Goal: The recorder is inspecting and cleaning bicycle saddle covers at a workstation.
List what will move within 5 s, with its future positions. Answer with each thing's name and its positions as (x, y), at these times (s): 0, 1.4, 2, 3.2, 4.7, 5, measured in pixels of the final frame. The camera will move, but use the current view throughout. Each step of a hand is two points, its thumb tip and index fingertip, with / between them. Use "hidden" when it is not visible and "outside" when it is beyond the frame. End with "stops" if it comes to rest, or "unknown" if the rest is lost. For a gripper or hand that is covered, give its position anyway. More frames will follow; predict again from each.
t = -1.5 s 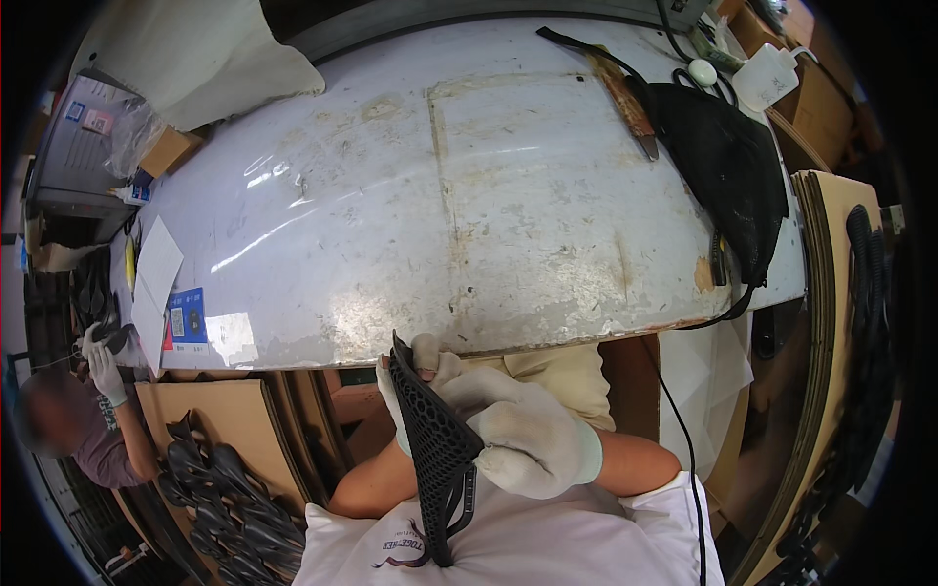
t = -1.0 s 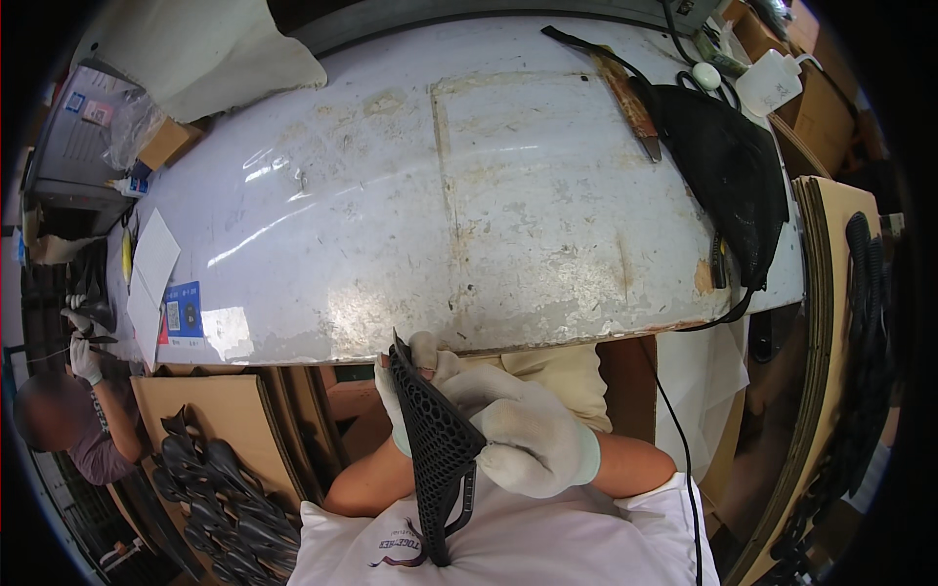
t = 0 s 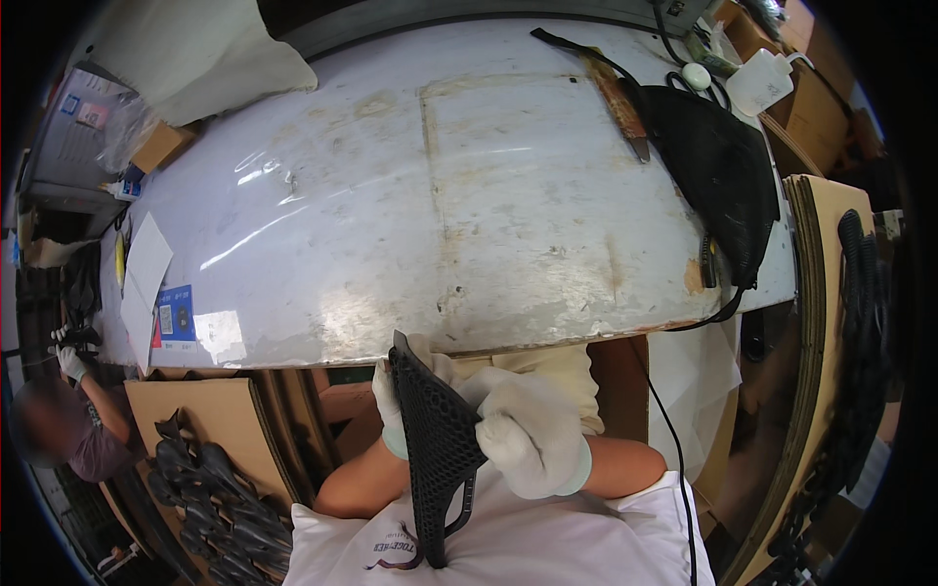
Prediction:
black honeycomb bicycle saddle: (437, 439) (432, 346) (456, 391) (450, 418) (465, 372) (519, 342)
left hand: (364, 366)/(412, 375) (464, 445)/(409, 383) (422, 368)/(425, 340) (441, 418)/(451, 354) (429, 443)/(438, 393) (471, 430)/(464, 378)
right hand: (466, 442)/(472, 441) (494, 339)/(509, 322) (470, 370)/(478, 299) (480, 392)/(476, 360) (534, 334)/(489, 327) (541, 327)/(523, 294)

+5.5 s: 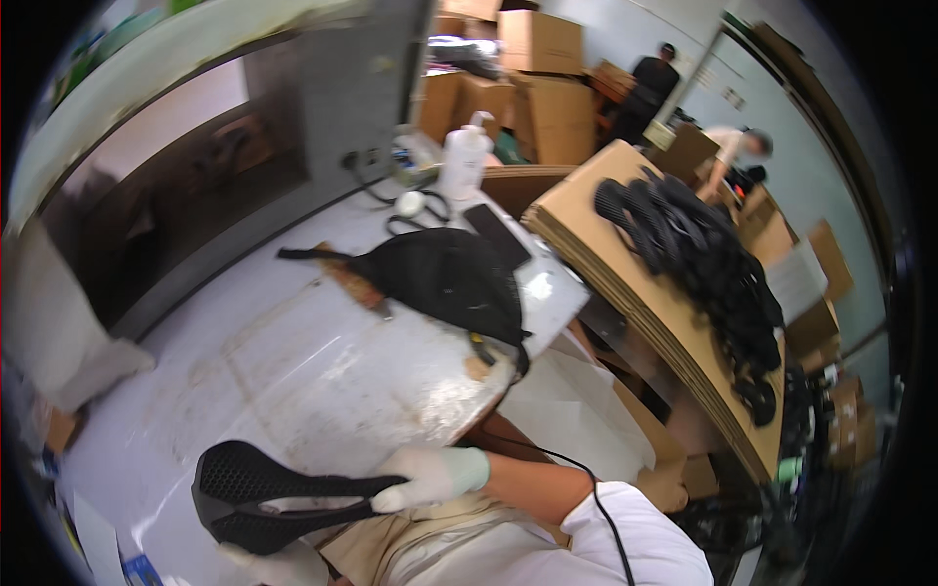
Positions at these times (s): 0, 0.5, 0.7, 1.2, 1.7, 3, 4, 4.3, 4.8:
black honeycomb bicycle saddle: (278, 498) (522, 260) (436, 303) (383, 350) stops
smooth black saddle base with rails: (137, 216) (137, 216) (137, 216) (137, 216) (132, 241) (293, 467) (340, 488) (307, 526) (315, 492)
black honeycomb saddle cover: (239, 146) (239, 146) (239, 146) (239, 146) (239, 146) (218, 157) (213, 492) (234, 461) (296, 480)
left hand: (228, 547)/(226, 502) (249, 493)/(258, 469) (252, 493)/(263, 480) (159, 315)/(162, 305) (133, 290)/(144, 292) (220, 177)/(193, 161) (224, 523)/(224, 505) (236, 521)/(195, 481) (303, 506)/(259, 462)
right hand: (371, 499)/(383, 495) (553, 335)/(525, 361) (506, 366)/(497, 392) (523, 340)/(502, 331) (471, 370)/(450, 363) (429, 431)/(420, 424) (332, 473)/(326, 432) (299, 517)/(278, 424) (337, 475)/(297, 438)

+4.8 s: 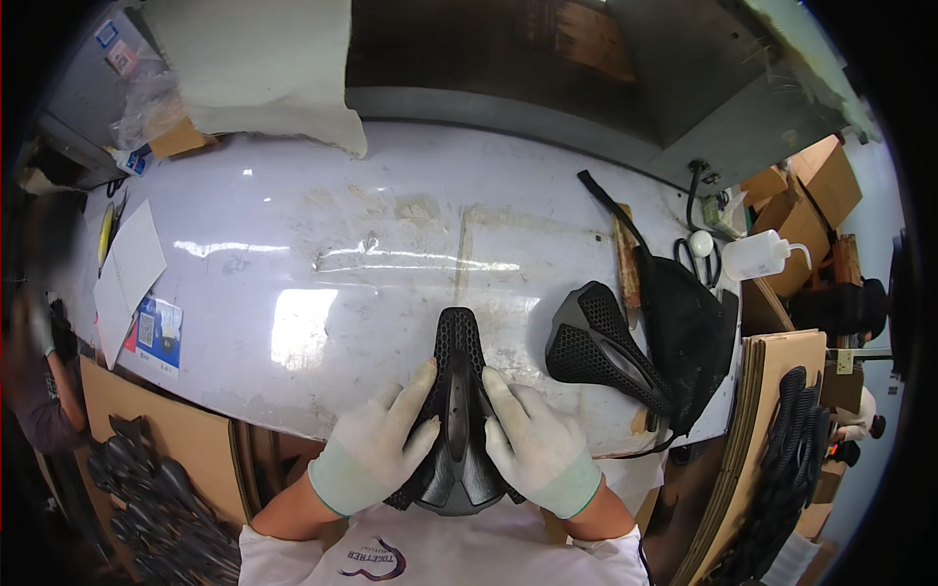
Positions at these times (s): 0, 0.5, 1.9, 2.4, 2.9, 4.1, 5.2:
smooth black saddle base with rails: (459, 425) (457, 415) (456, 443) stops
black honeycomb saddle cover: (459, 410) (458, 403) (457, 428) (467, 440) (465, 444) (451, 437) (451, 440)
left hand: (433, 426)/(429, 360) (433, 422)/(429, 357) (452, 408)/(447, 340) (449, 386)/(460, 333) (449, 386)/(459, 336) (435, 478)/(439, 407) (419, 514)/(425, 464)
right hand: (491, 426)/(491, 371) (489, 425)/(485, 370) (471, 430)/(481, 372) (498, 522)/(485, 477) (499, 523)/(486, 482) (481, 508)/(480, 471) (489, 486)/(476, 468)

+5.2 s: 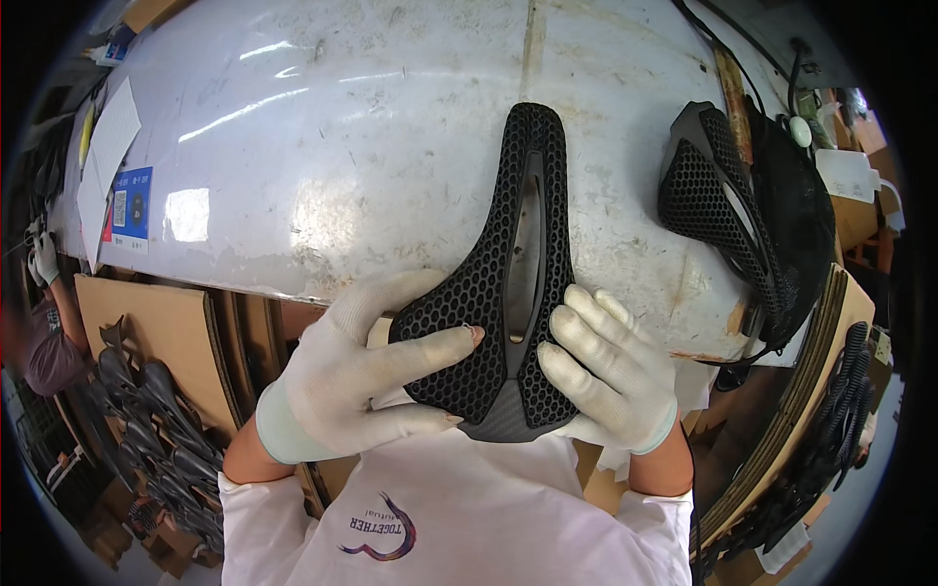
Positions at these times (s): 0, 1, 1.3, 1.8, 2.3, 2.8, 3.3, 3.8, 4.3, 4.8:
smooth black saddle base with rails: (519, 300) (510, 294) (508, 294) (505, 292) (504, 291) (503, 296) (495, 383) (518, 448) (498, 439) (482, 435)
black honeycomb saddle cover: (510, 300) (504, 293) (504, 293) (501, 292) (501, 290) (496, 300) (484, 391) (506, 452) (491, 448) (494, 474)
left hand: (449, 423)/(466, 338) (451, 426)/(450, 335) (456, 432)/(459, 338) (456, 432)/(465, 343) (451, 370)/(466, 360) (446, 260)/(444, 191) (485, 388)/(481, 288) (502, 455)/(512, 349) (485, 457)/(495, 361) (468, 468)/(490, 437)
right hand: (558, 381)/(543, 351) (558, 381)/(541, 354) (556, 380)/(541, 353) (552, 384)/(539, 354) (552, 388)/(536, 358) (540, 389)/(527, 369) (532, 467)/(515, 453) (538, 407)/(498, 377) (493, 474)/(484, 370) (466, 523)/(524, 466)

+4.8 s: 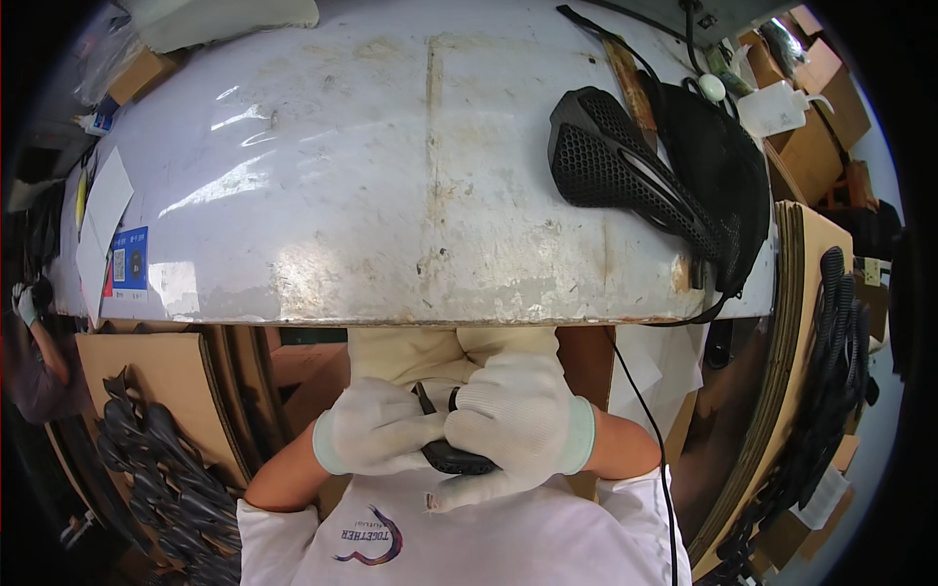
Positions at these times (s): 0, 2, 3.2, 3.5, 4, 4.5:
smooth black saddle base with rails: (440, 418) (418, 390) (411, 405) (417, 393) (445, 343) (441, 341)
black honeycomb saddle cover: (457, 454) (398, 414) (397, 450) (396, 444) (424, 396) (422, 398)
left hand: (438, 458)/(450, 422) (280, 428)/(328, 393) (324, 472)/(365, 425) (368, 477)/(387, 414) (413, 430)/(413, 368) (386, 414)/(392, 380)
right hand: (435, 501)/(479, 438) (532, 466)/(547, 411) (460, 455)/(493, 396) (453, 436)/(496, 381) (458, 414)/(529, 362) (459, 415)/(545, 373)

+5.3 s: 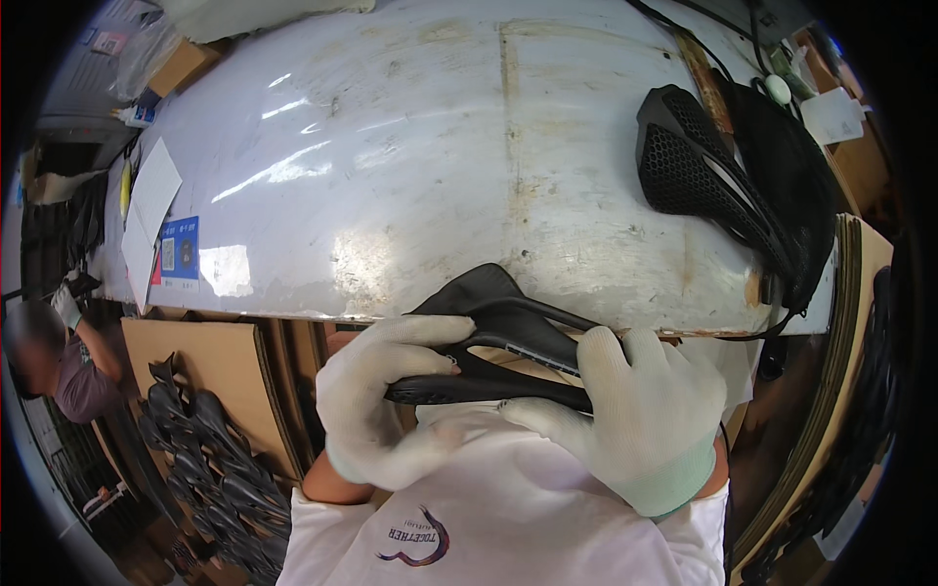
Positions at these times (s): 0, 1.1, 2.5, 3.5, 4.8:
smooth black saddle base with rails: (498, 334) (498, 310) (512, 310) (525, 305) (476, 313)
black honeycomb saddle cover: (476, 393) (461, 356) (477, 362) (515, 364) (454, 255)
left hand: (467, 411)/(446, 368) (486, 379)/(419, 336) (487, 367)/(458, 317) (517, 411)/(503, 340) (513, 414)/(435, 245)
right hand: (516, 412)/(602, 381) (502, 379)/(597, 343) (517, 377)/(606, 334) (541, 371)/(620, 313) (585, 370)/(500, 334)

